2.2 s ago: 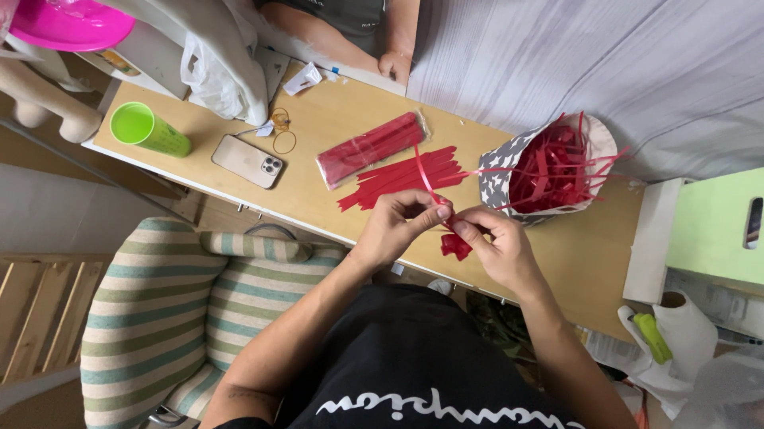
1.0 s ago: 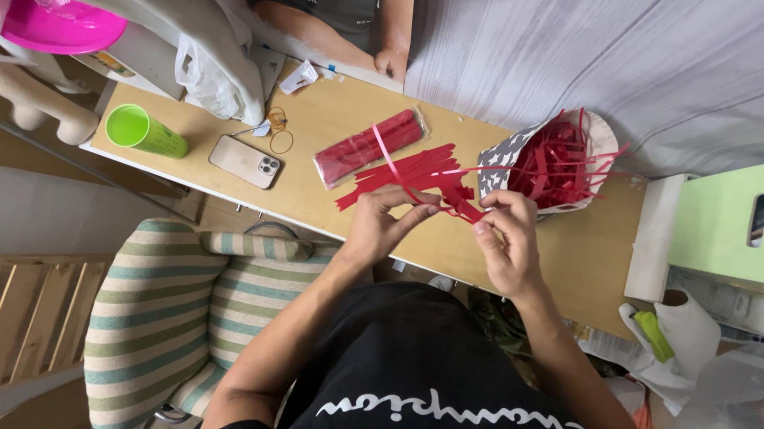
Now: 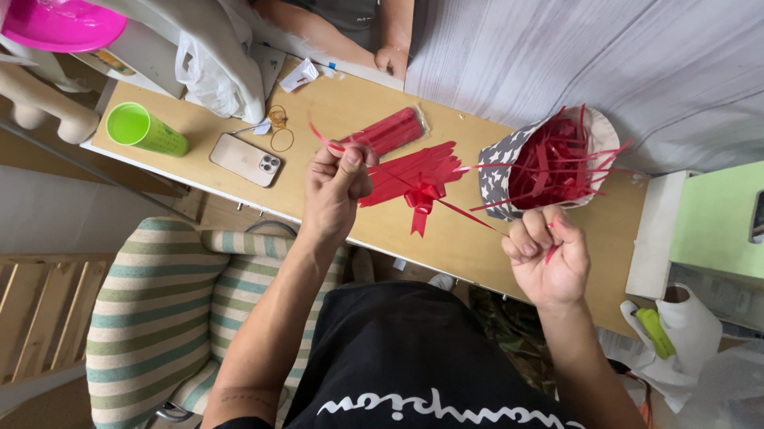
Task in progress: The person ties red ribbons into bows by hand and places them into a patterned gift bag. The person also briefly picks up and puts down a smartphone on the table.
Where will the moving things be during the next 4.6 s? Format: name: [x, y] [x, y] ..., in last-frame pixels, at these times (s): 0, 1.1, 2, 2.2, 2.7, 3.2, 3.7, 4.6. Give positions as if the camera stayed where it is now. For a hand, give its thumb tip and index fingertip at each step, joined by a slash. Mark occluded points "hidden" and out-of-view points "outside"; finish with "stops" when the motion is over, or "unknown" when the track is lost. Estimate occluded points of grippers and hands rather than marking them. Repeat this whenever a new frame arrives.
red ribbon bow: [421, 198] [557, 167] hidden hidden hidden hidden hidden hidden
grey star-patterned gift bag: [547, 163] [547, 163] [548, 177] [546, 181] [556, 175] stops
red ribbon strip: hidden hidden hidden hidden hidden hidden [376, 186] [414, 205]
left hand: [355, 147]/[358, 153] [467, 234]/[471, 216] [485, 220]/[485, 214] [495, 208]/[494, 194] [482, 194]/[486, 171] [344, 211]/[343, 191] [350, 212]/[337, 196] [394, 231]/[386, 217]
right hand: [558, 221]/[559, 241] [541, 171]/[559, 149] [526, 197]/[540, 182] [513, 195]/[552, 176] [568, 188]/[583, 170] [522, 278]/[520, 276] [451, 304]/[452, 303] [410, 253]/[408, 241]

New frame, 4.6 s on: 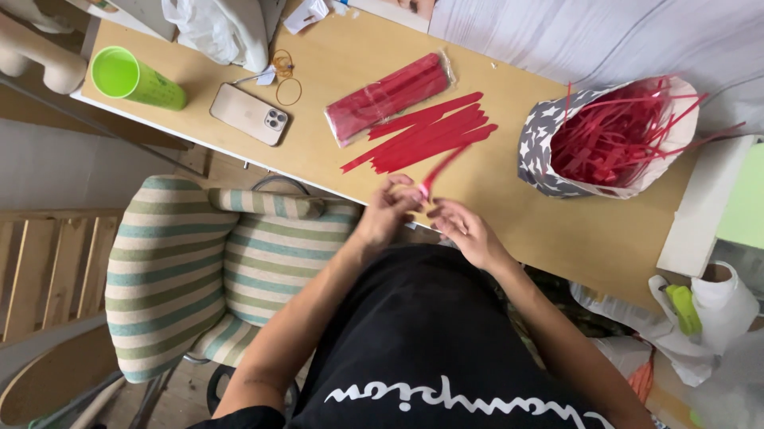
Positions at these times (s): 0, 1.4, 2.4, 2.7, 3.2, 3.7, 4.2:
grey star-patterned gift bag: [606, 139] [606, 139] [606, 139] [606, 139] [606, 139] [598, 134] [676, 157]
red ribbon strip: [442, 169] [422, 205] [431, 201] [432, 207] [424, 236] [443, 237] [446, 238]
left hand: [418, 197]/[410, 181] [249, 141]/[267, 100] [262, 147]/[234, 104] [285, 140]/[267, 104] [444, 223]/[446, 216] [458, 215]/[460, 214] [456, 217]/[459, 214]
right hand: [436, 222]/[433, 208] [431, 243]/[433, 248] [439, 236]/[439, 242] [443, 230]/[440, 238] [457, 209]/[454, 212] [585, 119]/[579, 127] [633, 152]/[639, 157]

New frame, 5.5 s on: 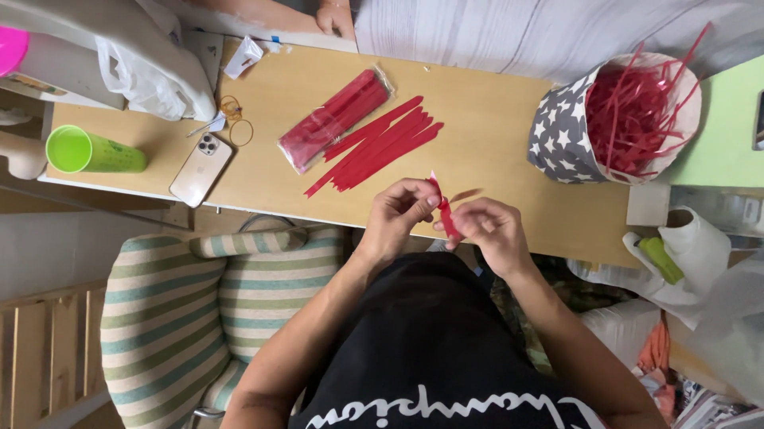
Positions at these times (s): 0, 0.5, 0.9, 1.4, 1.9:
left hand: [441, 198]/[434, 190] [446, 223]/[438, 174] [455, 224]/[455, 208] [450, 213]/[454, 208] [449, 209]/[449, 192]

